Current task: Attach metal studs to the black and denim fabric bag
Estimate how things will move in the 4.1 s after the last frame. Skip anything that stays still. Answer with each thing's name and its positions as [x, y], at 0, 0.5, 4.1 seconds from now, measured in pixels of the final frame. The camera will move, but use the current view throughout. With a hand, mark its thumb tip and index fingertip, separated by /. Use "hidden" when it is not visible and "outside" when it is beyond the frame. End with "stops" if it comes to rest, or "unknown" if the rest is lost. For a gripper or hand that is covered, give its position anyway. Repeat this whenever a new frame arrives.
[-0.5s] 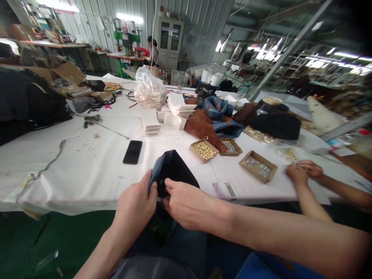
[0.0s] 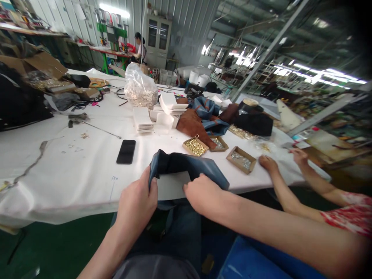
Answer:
black and denim fabric bag: [181, 177] [174, 186] [176, 193]
left hand: [152, 180]/[152, 170] [155, 179]/[155, 169] [179, 176]/[168, 167]
right hand: [193, 195]/[191, 198] [166, 186]/[165, 188] [159, 186]/[155, 186]

